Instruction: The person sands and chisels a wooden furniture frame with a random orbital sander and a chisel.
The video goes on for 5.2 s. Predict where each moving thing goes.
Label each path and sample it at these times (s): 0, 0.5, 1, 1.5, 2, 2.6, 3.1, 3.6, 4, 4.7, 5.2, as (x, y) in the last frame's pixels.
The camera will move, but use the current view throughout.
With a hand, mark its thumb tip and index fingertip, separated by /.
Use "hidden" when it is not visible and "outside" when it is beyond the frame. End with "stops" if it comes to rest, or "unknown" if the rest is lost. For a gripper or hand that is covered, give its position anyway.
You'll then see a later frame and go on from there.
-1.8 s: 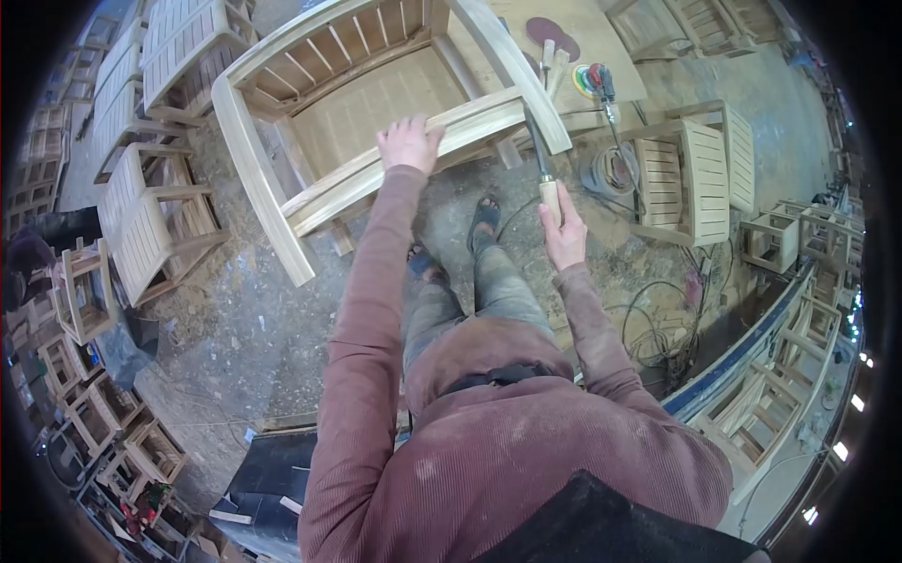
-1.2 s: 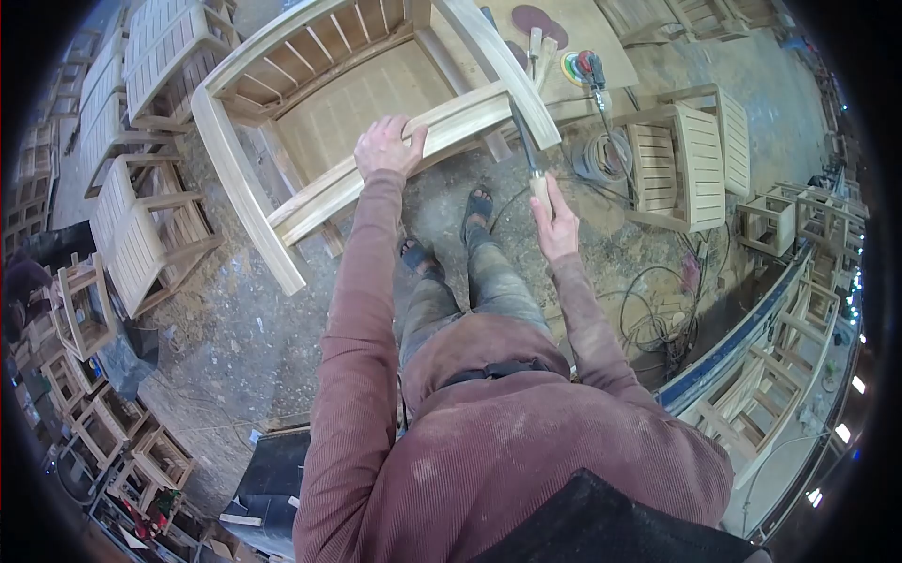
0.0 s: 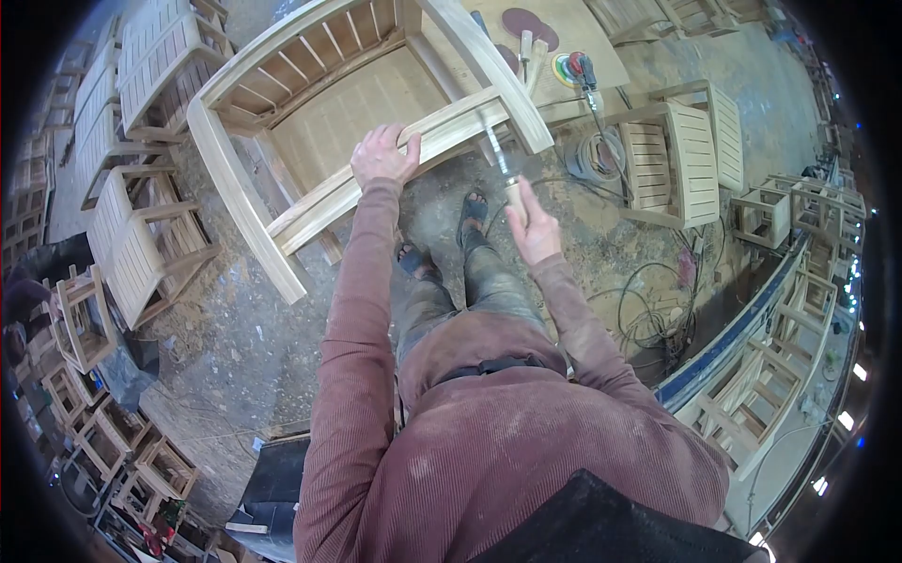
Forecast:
wooden slatted furniture frame: (359, 124) (350, 118) (350, 118) (345, 116) (347, 119) (367, 111) outside outside (353, 66) (325, 72) (365, 71)
wide chisel with wooden handle: (506, 172) (535, 180) (551, 176) (525, 164) (607, 171) (548, 70) (549, 63) stops
left hand: (415, 136)/(401, 130) (445, 162)/(446, 137) (392, 200)/(390, 157) (297, 265)/(273, 244) (324, 246)/(278, 236) (345, 234)/(288, 222) outside outside (280, 179)/(253, 173) (241, 104)/(202, 94) (224, 107)/(205, 103)
right hand: (510, 211)/(523, 176) (524, 218)/(533, 196) (536, 226)/(541, 198) (511, 225)/(513, 198) (582, 197)/(576, 191) (545, 64)/(553, 77) (549, 77)/(565, 78) (473, 31)/(462, 41) (484, 58)/(485, 43) (478, 47)/(483, 37) (497, 52)/(496, 57)

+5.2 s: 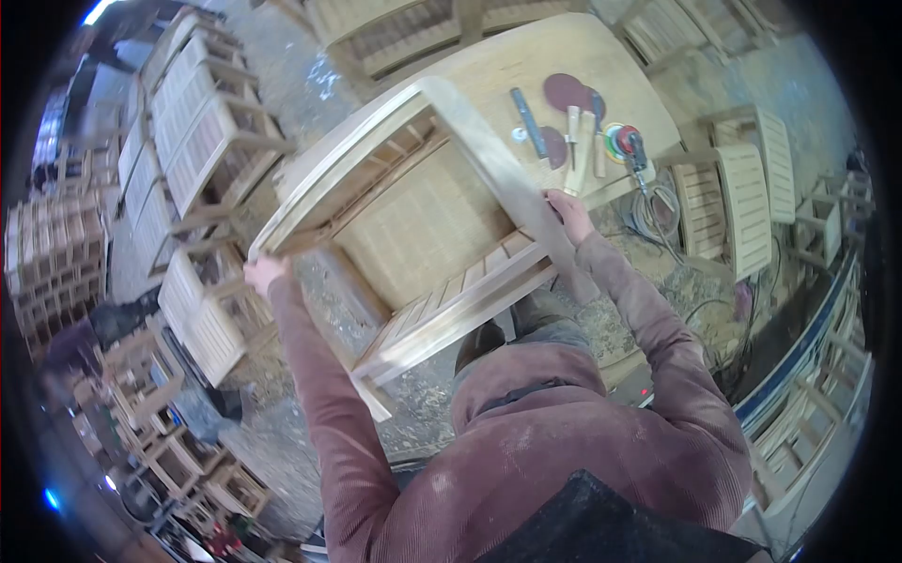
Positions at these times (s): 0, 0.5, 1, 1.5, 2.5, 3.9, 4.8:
wooden slatted furniture frame: (416, 236) (417, 230) (401, 245) (363, 276) (366, 270) (370, 259) (367, 340)
narrow chisel with wooden handle: (579, 160) (584, 149) (601, 115) (299, 298) (293, 295) (502, 238) (344, 338)
left hand: (285, 259)/(264, 255) (319, 336)/(301, 338) (304, 303)/(275, 307) (279, 293)/(268, 296) (273, 294)/(269, 294) (282, 276)/(270, 254) (329, 364)/(291, 357)
right hand: (544, 199)/(543, 191) (594, 153)/(603, 148) (597, 140)/(597, 131) (315, 317)/(317, 313) (300, 316)/(305, 293) (492, 272)/(498, 251) (354, 368)/(356, 348)

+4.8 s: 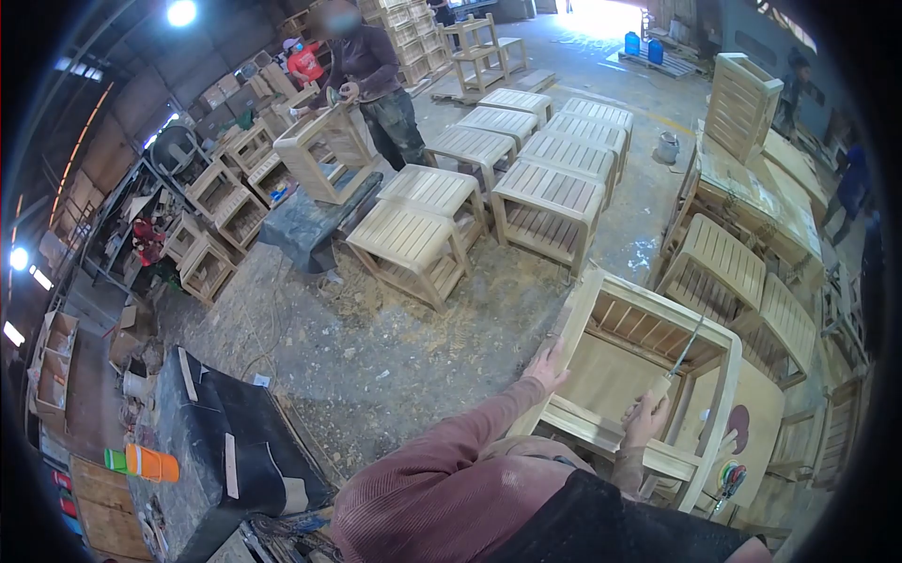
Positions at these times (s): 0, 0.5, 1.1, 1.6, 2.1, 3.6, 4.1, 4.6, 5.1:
wooden slatted furniture frame: (631, 394) (633, 387) (641, 382) (640, 376) (643, 375) (645, 383) (643, 387) (630, 394) (643, 391)
narrow chisel with wooden handle: (668, 376) (650, 398) (590, 357) (583, 347) (585, 343) (731, 460) (705, 462) stops
red and green orbital sander: (731, 479) (731, 479) (731, 479) (731, 479) (731, 479) (731, 479) (731, 479) (736, 471) (764, 486)
left hand: (565, 374)/(557, 339) (566, 368)/(552, 333) (579, 332)/(566, 319) (580, 323)/(572, 312) (580, 323)/(573, 314) (591, 311)/(596, 294) (572, 374)/(553, 337) (567, 379)/(549, 349) (580, 351)/(552, 335)
right hand: (651, 392)/(656, 387) (642, 410)/(638, 411) (600, 364)/(594, 360) (595, 351)/(596, 349) (598, 346)/(600, 344) (724, 468)/(723, 468) (729, 454)/(739, 455) (734, 475)/(752, 469) (767, 473)/(773, 477)

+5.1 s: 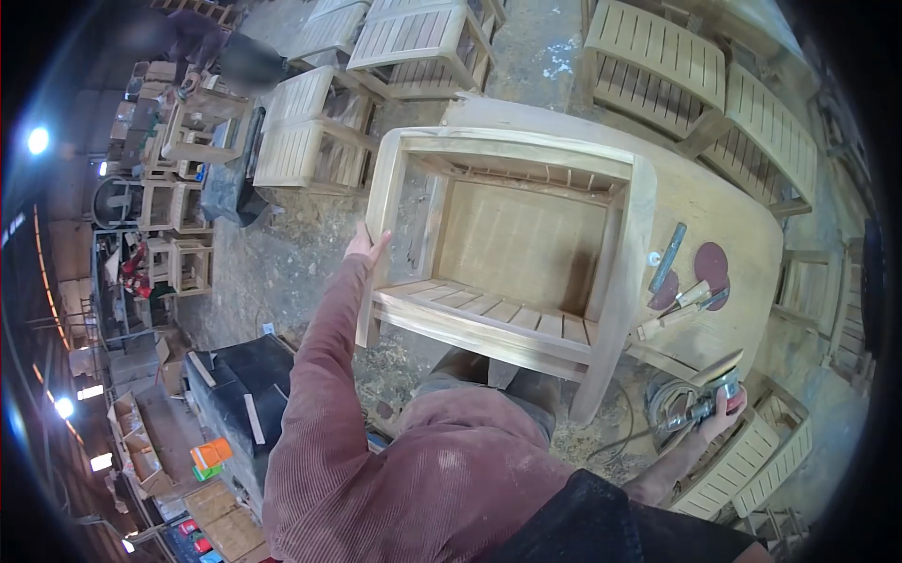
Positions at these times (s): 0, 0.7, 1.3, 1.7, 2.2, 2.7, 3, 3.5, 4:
wooden slatted furniture frame: (507, 253) (467, 238) (491, 239) (489, 236) (496, 248) (494, 244) (495, 247) (501, 247) (509, 249)
red and green orbital sander: (727, 397) (411, 193) (392, 226) (612, 289) (630, 168) (609, 301) (650, 205) (623, 419) (617, 468)
left hand: (391, 234)/(362, 225) (370, 205)/(376, 214) (375, 210)/(380, 213) (374, 206)/(379, 212) (376, 209)/(381, 216) (375, 208)/(377, 214) (374, 209)/(374, 215) (482, 248)/(467, 217) (639, 314)/(610, 267)
right hand: (726, 386)/(743, 387) (403, 184)/(422, 178) (387, 227)/(412, 197) (613, 294)/(645, 273) (632, 156)/(650, 148) (610, 303)/(643, 289) (656, 187)/(683, 177) (616, 422)/(655, 428) (616, 469)/(637, 480)

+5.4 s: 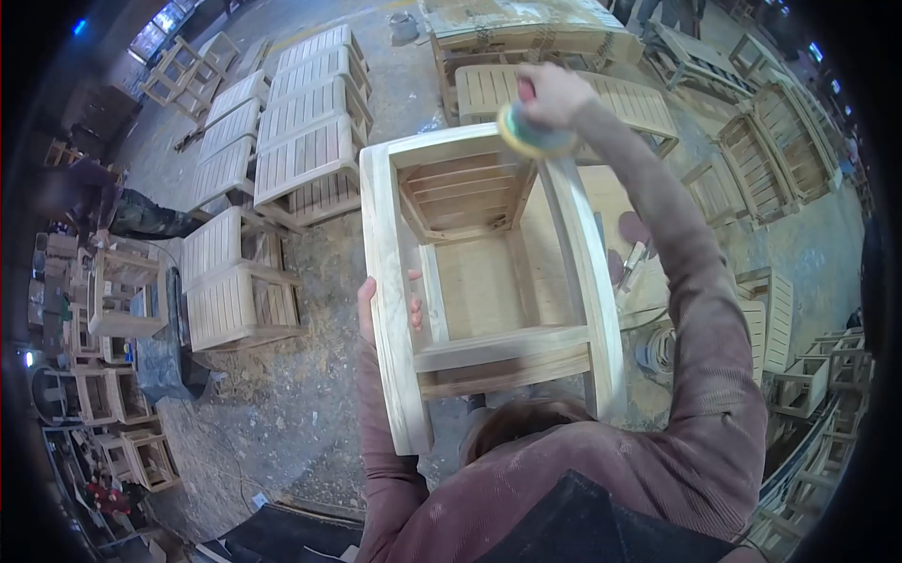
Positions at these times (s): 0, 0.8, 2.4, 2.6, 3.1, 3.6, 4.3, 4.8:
wooden slatted furniture frame: (486, 274) (466, 290) hidden (496, 302) (492, 315) (481, 300) (467, 279) (456, 283)
red and green orbital sander: (533, 122) (327, 266) hidden (570, 206) (595, 265) (616, 418) (664, 284) (666, 276)
left hand: (364, 275)/(417, 273) (353, 289)/(402, 285) unknown
right hand: (530, 104)/(528, 89) (312, 265)/(305, 244) unknown

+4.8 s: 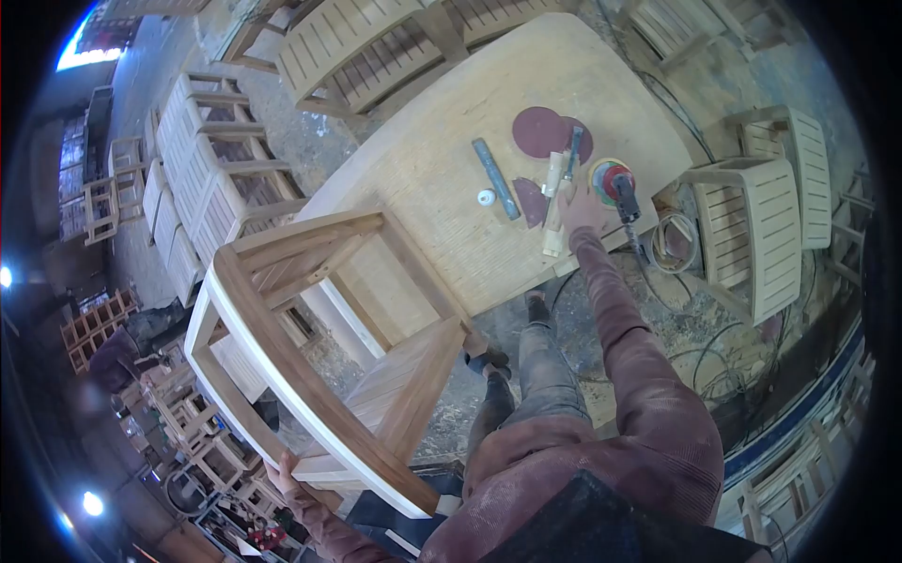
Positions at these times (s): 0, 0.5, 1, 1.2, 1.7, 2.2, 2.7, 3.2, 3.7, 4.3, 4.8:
wooden slatted furniture frame: (321, 352) (315, 360) (302, 420) (302, 420) (308, 415) (308, 413) (312, 413) stops
wide chisel with wooden handle: (569, 176) (557, 200) (423, 483) (360, 495) (316, 456) (323, 453) (326, 452) (329, 458) (333, 461) (334, 462) (340, 460)
left hand: (283, 454)/(271, 446) (276, 452)/(256, 447) outside/(315, 545) outside/(326, 555) (338, 509)/(331, 501) (340, 505)/(333, 500) (342, 505)/(333, 502) (343, 506)/(336, 503) (344, 507)/(336, 504) (344, 504)/(337, 502) (348, 500)/(339, 499)
right hand: (564, 199)/(585, 183) (529, 251)/(541, 240) (400, 561)/(402, 558) (379, 556)/(380, 552) (400, 526)/(406, 519) (400, 524)/(398, 514) (401, 523)/(398, 512) (401, 521)/(398, 509) (402, 517)/(401, 506) stops

